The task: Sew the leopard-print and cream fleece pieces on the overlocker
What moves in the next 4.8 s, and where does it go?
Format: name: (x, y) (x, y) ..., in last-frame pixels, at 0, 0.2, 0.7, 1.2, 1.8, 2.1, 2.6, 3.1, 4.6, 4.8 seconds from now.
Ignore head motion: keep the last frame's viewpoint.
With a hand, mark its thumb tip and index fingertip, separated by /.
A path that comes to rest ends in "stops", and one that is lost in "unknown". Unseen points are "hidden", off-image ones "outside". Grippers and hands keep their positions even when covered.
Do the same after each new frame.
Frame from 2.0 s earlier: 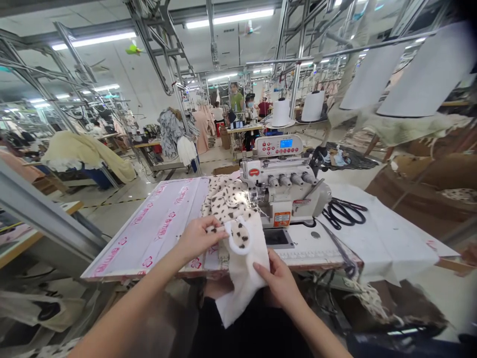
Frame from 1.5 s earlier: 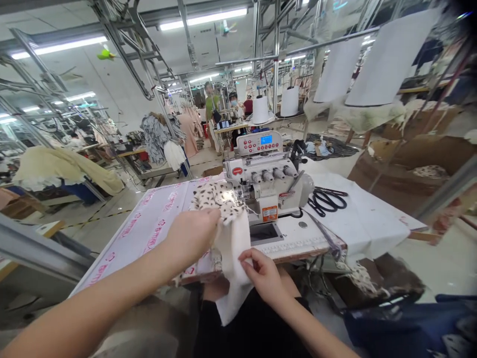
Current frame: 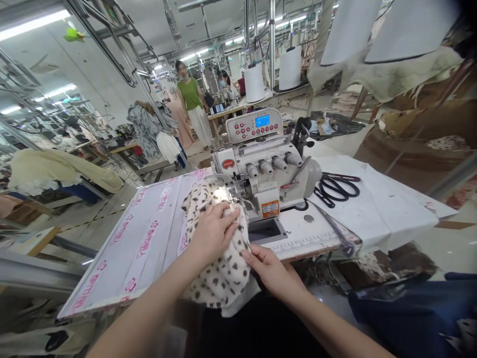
leopard-print and cream fleece piece: (218, 249) (218, 244) (212, 247) (225, 251) (215, 235) (215, 238) (215, 236) (215, 235) (218, 238) (218, 239)
left hand: (235, 223)/(241, 213) (213, 219)/(215, 206) (175, 249)/(171, 238) (227, 230)/(231, 216) (235, 233)/(244, 223) (232, 222)/(241, 212) (230, 233)/(241, 217) (231, 230)/(243, 218) (230, 221)/(239, 212) (232, 216)/(238, 208)
right hand: (243, 253)/(243, 264) (242, 247)/(242, 255) (241, 253)/(254, 268) (247, 233)/(246, 228) (243, 246)/(241, 251) (239, 235)/(238, 240) (241, 238)/(240, 244) (244, 239)/(245, 248) (241, 230)/(252, 237) (240, 227)/(249, 236)

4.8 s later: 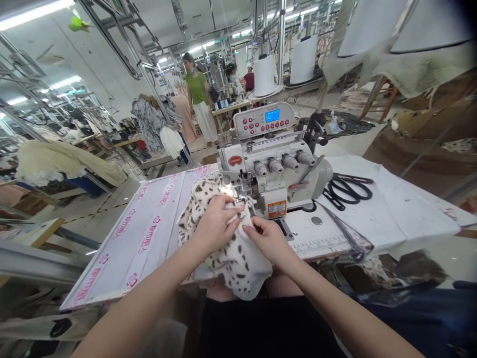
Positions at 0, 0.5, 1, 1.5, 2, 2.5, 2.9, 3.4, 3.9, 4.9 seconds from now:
leopard-print and cream fleece piece: (222, 239) (219, 230) (225, 238) (229, 240) (226, 240) (225, 234) (223, 231) (212, 258) (211, 242) (211, 261)
left hand: (238, 215)/(244, 206) (219, 257)/(222, 251) (245, 293)/(248, 298) (234, 214)/(236, 213) (233, 215)/(233, 218) (227, 200)/(228, 203) (206, 277)/(209, 275) unknown
right hand: (246, 227)/(255, 236) (251, 236)/(248, 231) (247, 234)/(248, 246) (248, 246)/(264, 262) (250, 254)/(272, 265) (243, 234)/(258, 242) (247, 271)/(256, 277) (245, 298)/(250, 300) (246, 311)/(254, 304) outside

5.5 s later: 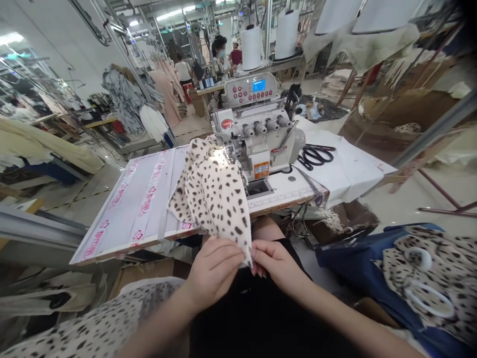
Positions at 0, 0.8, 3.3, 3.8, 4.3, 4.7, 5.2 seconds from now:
leopard-print and cream fleece piece: (213, 197) (213, 197) (204, 169) (200, 160) (199, 161) (191, 161) (189, 160)
right hand: (247, 248)/(251, 265) (263, 233)/(252, 257) (246, 191)/(240, 197) (242, 177)/(235, 180) (238, 171)/(231, 171) (239, 172)/(231, 171) (236, 168)/(234, 171)

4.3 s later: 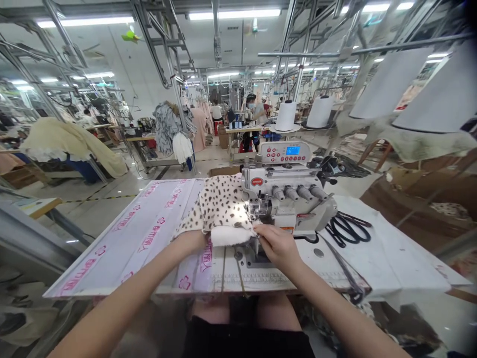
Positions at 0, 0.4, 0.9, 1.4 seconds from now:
left hand: (212, 236)/(209, 237) (243, 240)/(255, 228) (239, 221)/(247, 220) unknown
right hand: (262, 236)/(254, 233) (263, 237)/(254, 234) (260, 232)/(256, 232) (270, 260)/(266, 257)

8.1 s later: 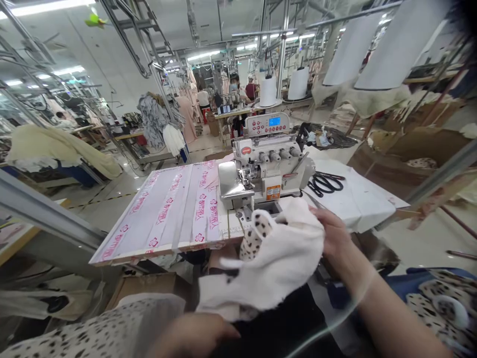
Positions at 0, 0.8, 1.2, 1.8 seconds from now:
leopard-print and cream fleece piece: (268, 254) (256, 239) (248, 228) (195, 228)
left hand: outside/(253, 347) (229, 199)/(225, 173) (187, 195)/(193, 189) unknown
right hand: (306, 219)/(298, 212) (230, 178)/(227, 173) (233, 174)/(233, 171) (232, 227)/(231, 233)

